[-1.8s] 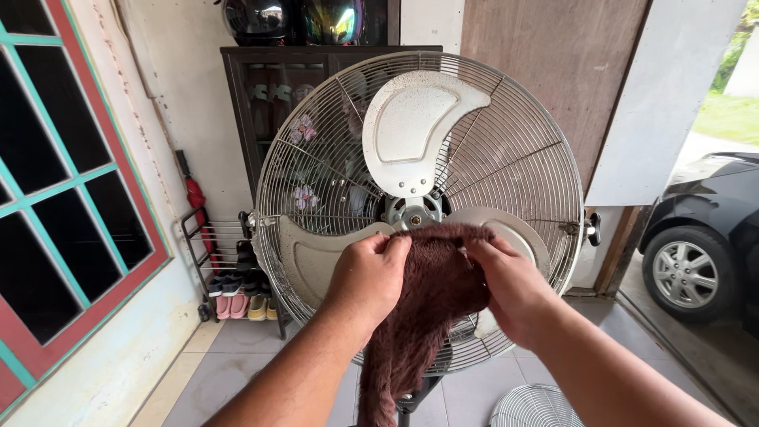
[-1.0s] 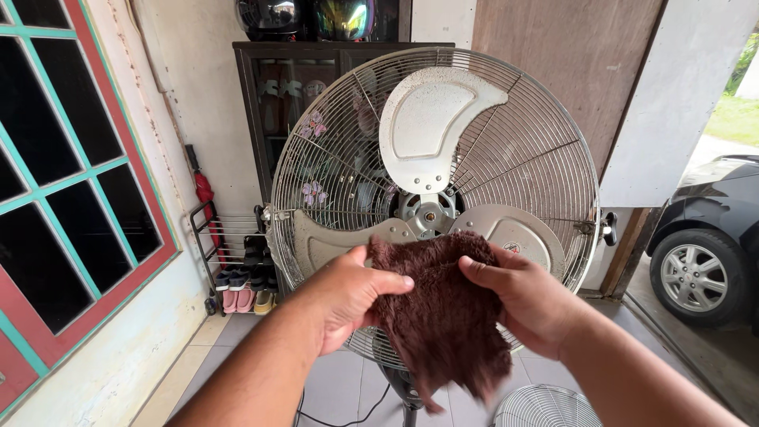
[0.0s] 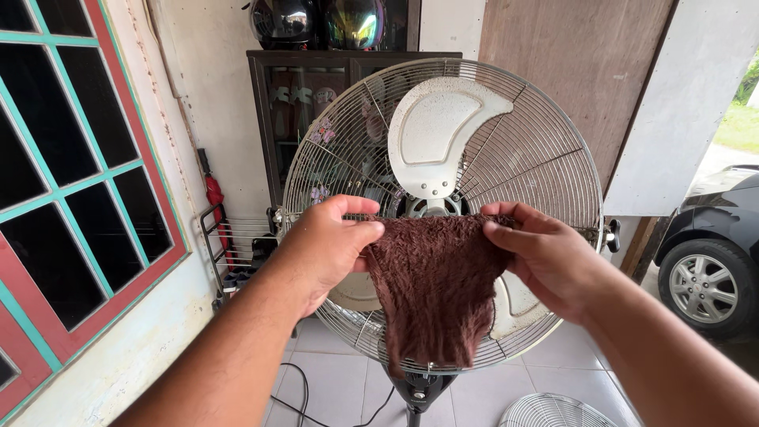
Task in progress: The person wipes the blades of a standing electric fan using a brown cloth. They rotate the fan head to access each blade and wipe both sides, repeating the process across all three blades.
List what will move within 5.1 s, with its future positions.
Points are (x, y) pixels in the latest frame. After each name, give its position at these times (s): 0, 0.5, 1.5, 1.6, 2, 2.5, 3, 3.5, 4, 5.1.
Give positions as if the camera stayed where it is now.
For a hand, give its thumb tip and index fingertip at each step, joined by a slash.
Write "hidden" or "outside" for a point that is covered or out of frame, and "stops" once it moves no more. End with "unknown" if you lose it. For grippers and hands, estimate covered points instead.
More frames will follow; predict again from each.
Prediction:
brown cloth: (434, 282) (435, 273) (435, 297) (414, 308) (436, 242) (455, 275) (493, 306) (480, 292) (471, 269) (467, 224)
left hand: (382, 225)/(382, 210) (392, 246)/(382, 235) (385, 251)/(410, 266) (391, 264)/(415, 277) (381, 254)/(395, 225) (366, 200)/(430, 250) (460, 287)/(440, 296) (469, 263)/(473, 267) (469, 250)/(460, 249) (479, 226)/(462, 215)
right hand: (489, 225)/(477, 223) (490, 218)/(479, 210) (490, 245)/(460, 257) (479, 251)/(438, 281) (492, 241)/(477, 225) (526, 244)/(528, 248) (528, 268)/(513, 272) (523, 267)/(503, 264) (568, 232)/(555, 228) (563, 239)/(550, 248)

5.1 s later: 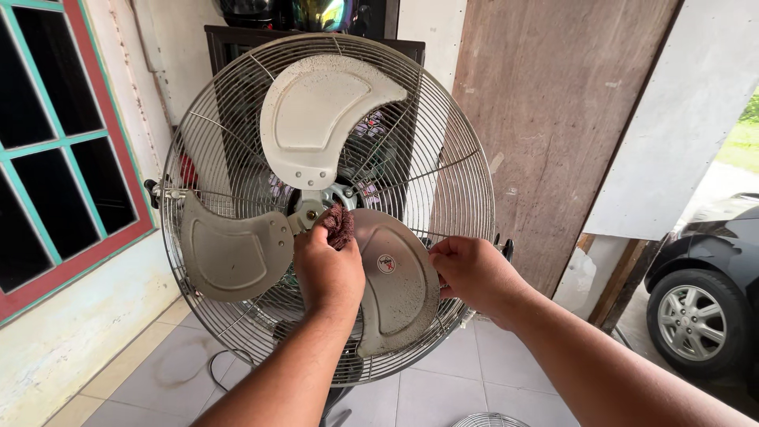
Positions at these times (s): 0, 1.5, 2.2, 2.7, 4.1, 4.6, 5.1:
brown cloth: (338, 227) (409, 257) (436, 302) (421, 337) (324, 338) (336, 337) (332, 287)
left hand: (350, 230)/(335, 216) (402, 278)/(411, 234) (431, 316)/(445, 285) (410, 346)/(426, 330) (316, 321)/(337, 330) (327, 306)/(342, 331) (337, 269)/(346, 264)
right hand: (433, 256)/(425, 265) (450, 225)/(429, 249) (429, 234)/(432, 247) (427, 234)/(431, 251) (361, 330)/(356, 310) (346, 353)/(343, 318) (445, 235)/(444, 214)

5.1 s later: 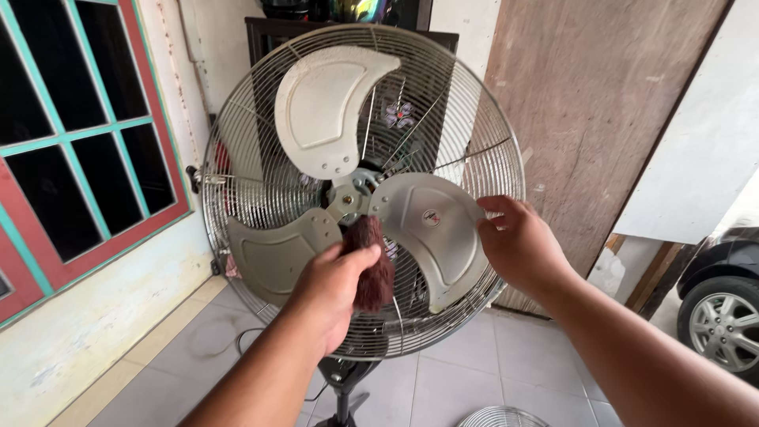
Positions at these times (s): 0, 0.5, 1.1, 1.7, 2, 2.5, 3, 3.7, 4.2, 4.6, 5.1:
brown cloth: (369, 263) (385, 186) (440, 191) (500, 280) (408, 192) (458, 186) (481, 218) (478, 283) (401, 263) (377, 216) (417, 277)
left hand: (375, 245)/(382, 242) (396, 201)/(367, 179) (435, 218)/(426, 184) (488, 298)/(495, 263) (421, 211)/(408, 195) (453, 213)/(449, 168) (476, 249)/(479, 206) (462, 308)/(485, 276) (406, 287)/(406, 267) (379, 237)/(363, 208) (415, 295)/(415, 267)
right hand: (480, 218)/(479, 199) (481, 216)/(472, 217) (483, 213)/(475, 210) (488, 193)/(477, 204) (491, 180)/(476, 193) (503, 150)/(476, 194) (475, 187)/(478, 208) (468, 198)/(478, 214) (465, 192)/(472, 219) (464, 197)/(463, 214) (466, 201)/(463, 217)

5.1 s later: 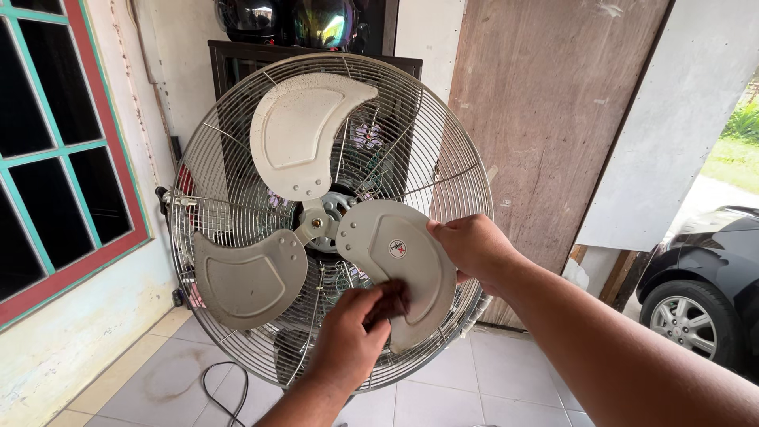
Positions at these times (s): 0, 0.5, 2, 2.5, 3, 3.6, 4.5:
brown cloth: (387, 302) (381, 368) (356, 294) (371, 316) (371, 332) (366, 368) (311, 379)
left hand: (385, 321)/(384, 292) (374, 384)/(398, 365) (346, 271)/(360, 264) (377, 288)/(392, 281) (377, 314)/(400, 296) (370, 354)/(396, 345) (309, 360)/(329, 352)

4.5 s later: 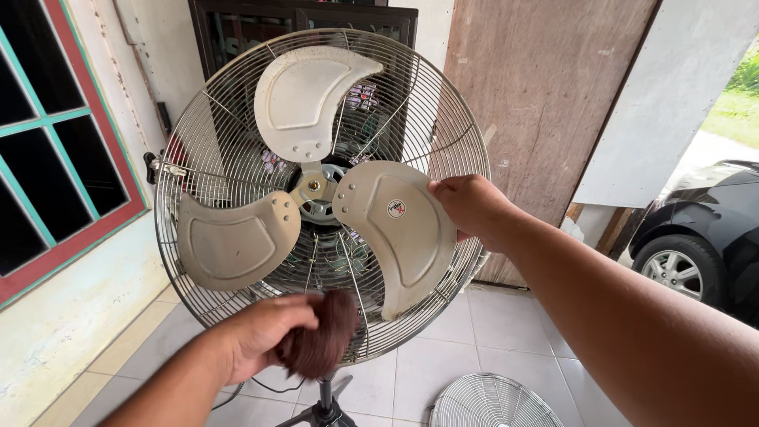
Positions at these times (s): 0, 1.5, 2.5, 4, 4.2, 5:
brown cloth: (320, 334) (387, 276) (359, 244) (288, 289) (296, 279) (322, 263)
left hand: (317, 317)/(335, 309) (341, 260)/(351, 255) (259, 234)/(294, 245) (260, 211)/(289, 199) (245, 244)/(255, 250) (281, 214)/(318, 221)
right hand: (432, 183)/(428, 195) (432, 241)/(417, 250) (383, 134)/(367, 151) (330, 218)/(297, 253) (340, 219)/(334, 224) (361, 253)/(344, 256)

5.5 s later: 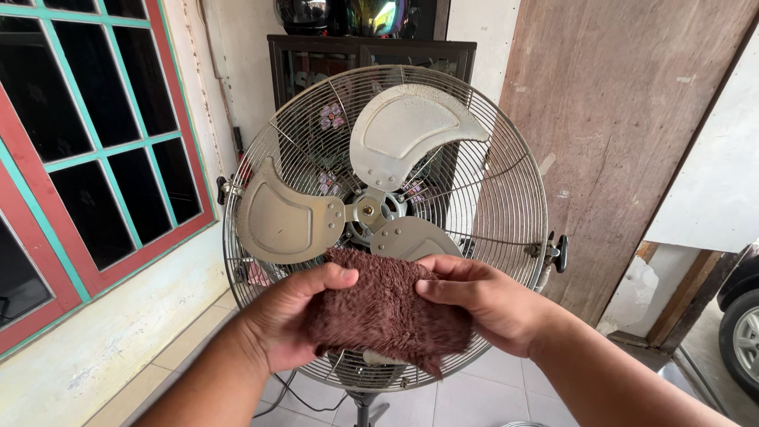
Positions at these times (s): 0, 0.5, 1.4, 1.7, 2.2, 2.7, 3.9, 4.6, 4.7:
brown cloth: (387, 308) (398, 311) (399, 199) (421, 192) (488, 213) (511, 254) (408, 229) (451, 274) (448, 285)
left hand: (353, 273)/(385, 279) (385, 291)/(413, 282) (404, 211)/(378, 181) (426, 202)/(411, 182) (485, 231)/(488, 198) (501, 270)/(521, 245) (406, 246)/(411, 216) (455, 288)/(456, 260) (454, 288)/(464, 265)
right hand: (422, 284)/(409, 283) (421, 289)/(404, 273) (499, 239)/(488, 247) (502, 221)/(490, 230) (519, 196)/(492, 221) (495, 206)/(492, 228) (492, 201)/(492, 212) stops

